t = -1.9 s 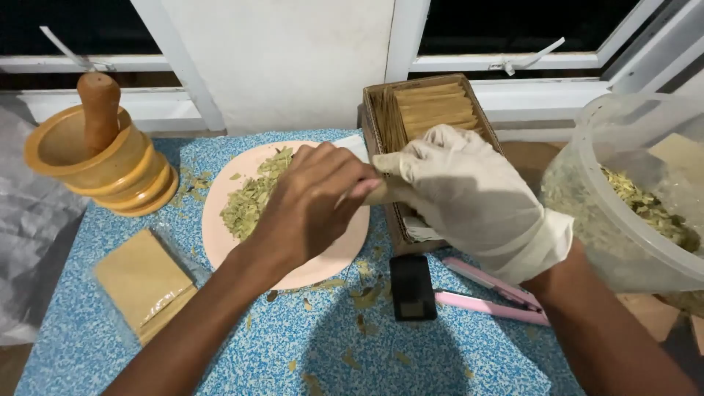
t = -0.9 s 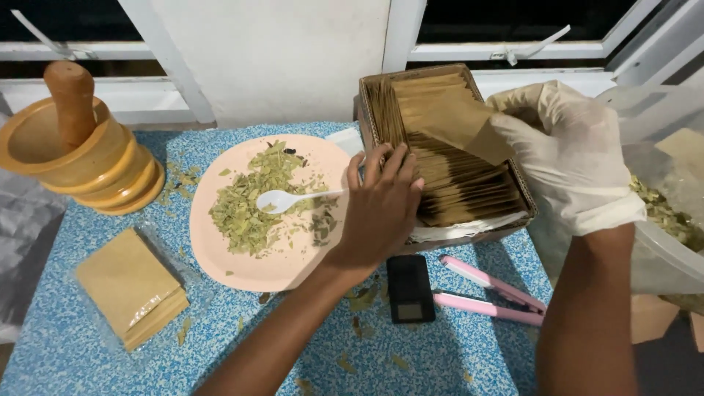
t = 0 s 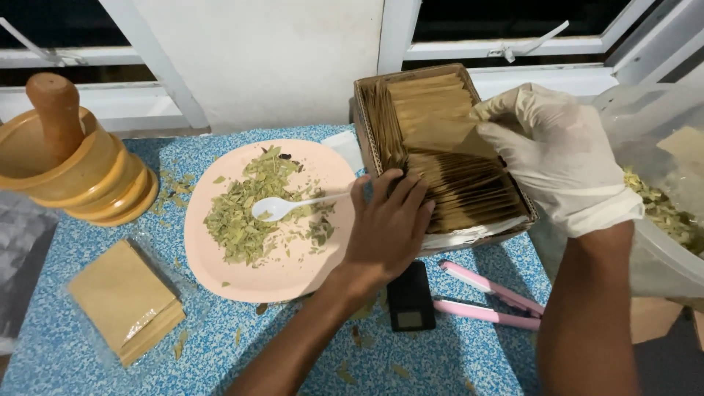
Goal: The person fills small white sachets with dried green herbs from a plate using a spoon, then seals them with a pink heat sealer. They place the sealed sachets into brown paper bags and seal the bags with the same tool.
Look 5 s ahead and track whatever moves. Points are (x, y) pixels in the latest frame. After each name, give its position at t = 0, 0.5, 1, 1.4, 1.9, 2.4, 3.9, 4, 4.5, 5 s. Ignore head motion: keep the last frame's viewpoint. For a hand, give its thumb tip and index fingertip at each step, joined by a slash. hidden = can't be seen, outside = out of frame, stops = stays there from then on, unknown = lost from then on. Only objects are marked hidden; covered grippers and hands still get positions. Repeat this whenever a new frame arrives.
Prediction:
brown paper bag: (451, 130) (448, 141) (472, 148) (478, 169) (478, 183) (478, 196) (455, 211) (453, 212) hidden hidden
row of brown paper bags: (449, 169) (450, 171) (443, 141) (443, 141) (445, 141) (445, 145) stops
left hand: (431, 207)/(427, 190) (431, 195)/(428, 182) (443, 202)/(434, 187) (444, 204)/(438, 173) (429, 219)/(437, 186) (432, 202)/(442, 195) (449, 205)/(442, 204) (445, 211)/(437, 208) (438, 216)/(428, 215) (434, 220)/(426, 224)
right hand: (482, 125)/(483, 121) (479, 128)/(476, 126) (502, 131)/(511, 145) (514, 155)/(523, 173) (511, 167)/(507, 177) (504, 181)/(507, 184) (466, 213)/(468, 211) (465, 211)/(462, 210) (469, 216)/(466, 212) (474, 213)/(471, 202)

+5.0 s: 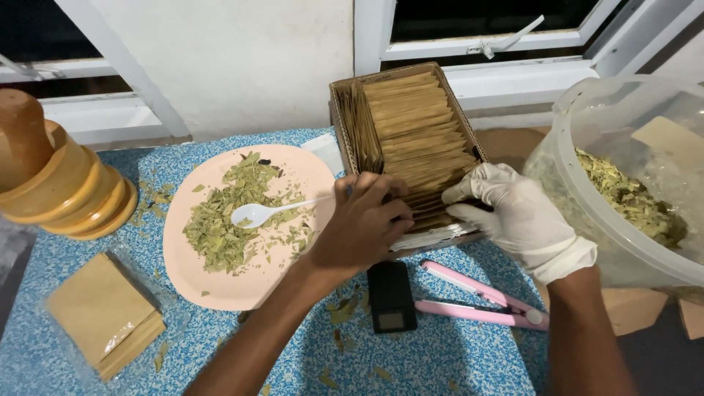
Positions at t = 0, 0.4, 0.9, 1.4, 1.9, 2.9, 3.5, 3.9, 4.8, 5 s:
left hand: (411, 221)/(404, 225) (399, 198)/(405, 200) (400, 215)/(390, 215) (401, 207)/(388, 204) (407, 186)/(380, 177) (423, 168)/(395, 183) (409, 173)/(390, 188) (421, 167)/(394, 184) (413, 161)/(395, 179) (410, 155)/(390, 177)
right hand: (451, 212)/(447, 201) (445, 212)/(442, 205) (446, 194)/(448, 188) (436, 191)/(442, 184) (444, 180)/(439, 156) (460, 174)/(473, 136) (456, 178)/(467, 142) (459, 174)/(470, 141) (459, 174)/(464, 144) (463, 175)/(462, 145)

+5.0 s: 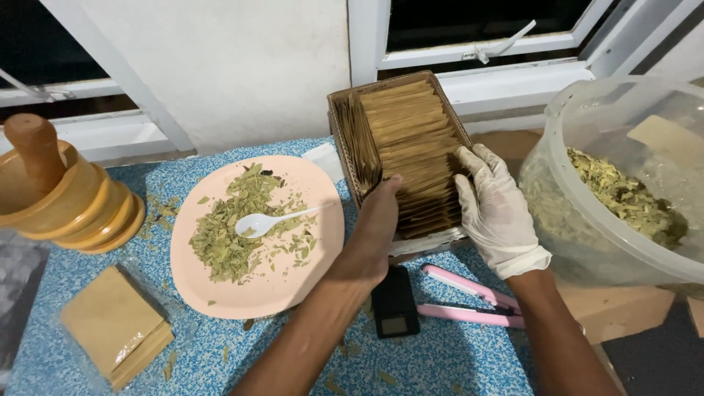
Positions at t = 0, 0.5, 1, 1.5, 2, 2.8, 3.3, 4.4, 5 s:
left hand: (406, 159)/(389, 181) (401, 161)/(388, 177) (404, 162)/(386, 170) (409, 159)/(389, 168) (437, 219)/(419, 193) (319, 216)/(326, 186) (402, 251)/(396, 240) (393, 245)/(387, 249) (393, 226)/(384, 236)
right hand: (460, 177)/(458, 148) (467, 191)/(446, 166) (467, 192)/(444, 164) (464, 190)/(442, 162) (452, 180)/(444, 154) (442, 184)/(439, 173) (417, 208)/(412, 207) (411, 252)/(407, 233) (405, 243)/(401, 224)

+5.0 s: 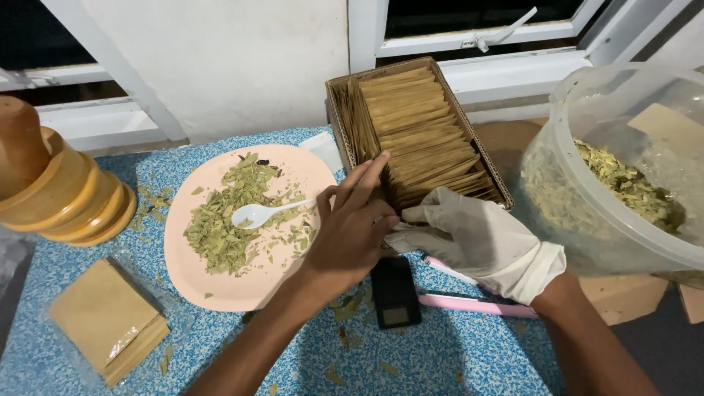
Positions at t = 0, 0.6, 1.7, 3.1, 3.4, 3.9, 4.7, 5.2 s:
small white sachet: (405, 232) (401, 230) (406, 203) (286, 262) (282, 267) (281, 272) (298, 269) (293, 267)
left hand: (397, 215)/(387, 226) (398, 220)/(380, 224) (411, 214)/(403, 204) (271, 264)/(276, 260) (266, 264)/(264, 258) (268, 266)/(268, 261) (273, 277)/(274, 251) (282, 272)/(277, 272)
right hand: (408, 233)/(403, 214) (408, 224)/(406, 218) (428, 202)/(426, 193) (318, 259)/(288, 249) (278, 288)/(274, 275) (282, 297)/(285, 285) (290, 290)/(286, 264) (271, 293)/(275, 285)

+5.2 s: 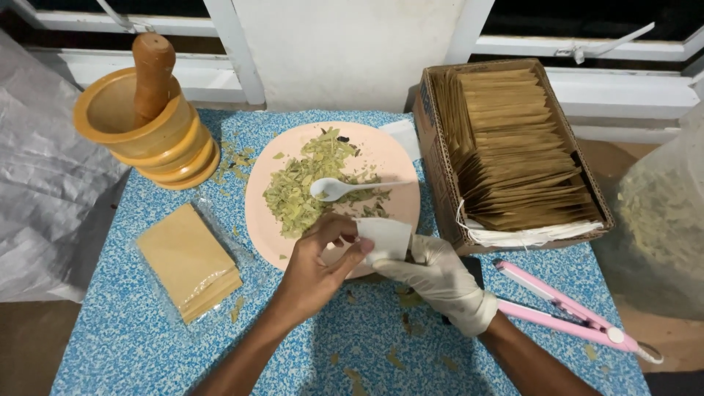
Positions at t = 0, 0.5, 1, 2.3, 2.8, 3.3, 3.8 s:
small white sachet: (382, 243) (381, 244) (375, 244) (370, 251) (375, 258) stops
left hand: (369, 246)/(361, 245) (367, 243)/(361, 246) (362, 244)/(352, 244) (364, 244)/(363, 227) (371, 251)/(369, 239) (374, 256)/(369, 248) (373, 260)/(363, 251)
right hand: (362, 264)/(364, 257) (374, 274)/(371, 258) (373, 263)/(361, 240) (373, 267)/(363, 243) (378, 245)/(378, 227) (384, 252)/(381, 239) (372, 260)/(373, 249)

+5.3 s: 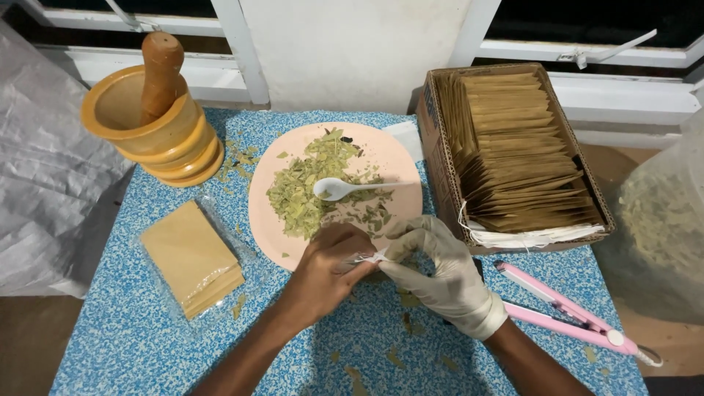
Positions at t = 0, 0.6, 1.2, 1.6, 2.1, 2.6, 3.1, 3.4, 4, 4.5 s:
small white sachet: (372, 260) (379, 250) (386, 253) (385, 261) (385, 263) (384, 270) (382, 275) (386, 266) (396, 265) (402, 263)
left hand: (377, 260)/(376, 255) (374, 252)/(360, 246) (381, 260)/(367, 255) (370, 251)/(370, 238) (372, 250)/(375, 249) (375, 253)/(377, 253) (369, 244)/(375, 244) (370, 247)/(376, 246) (375, 257)/(382, 254) (371, 268)/(367, 270)
right hand: (377, 260)/(385, 248) (376, 255)/(376, 236) (383, 251)/(385, 235) (378, 255)/(380, 244) (385, 257)/(373, 241) (377, 259)/(386, 250) (378, 267)/(387, 269) (390, 258)/(402, 266) (394, 255)/(403, 239) (397, 243)/(399, 233)

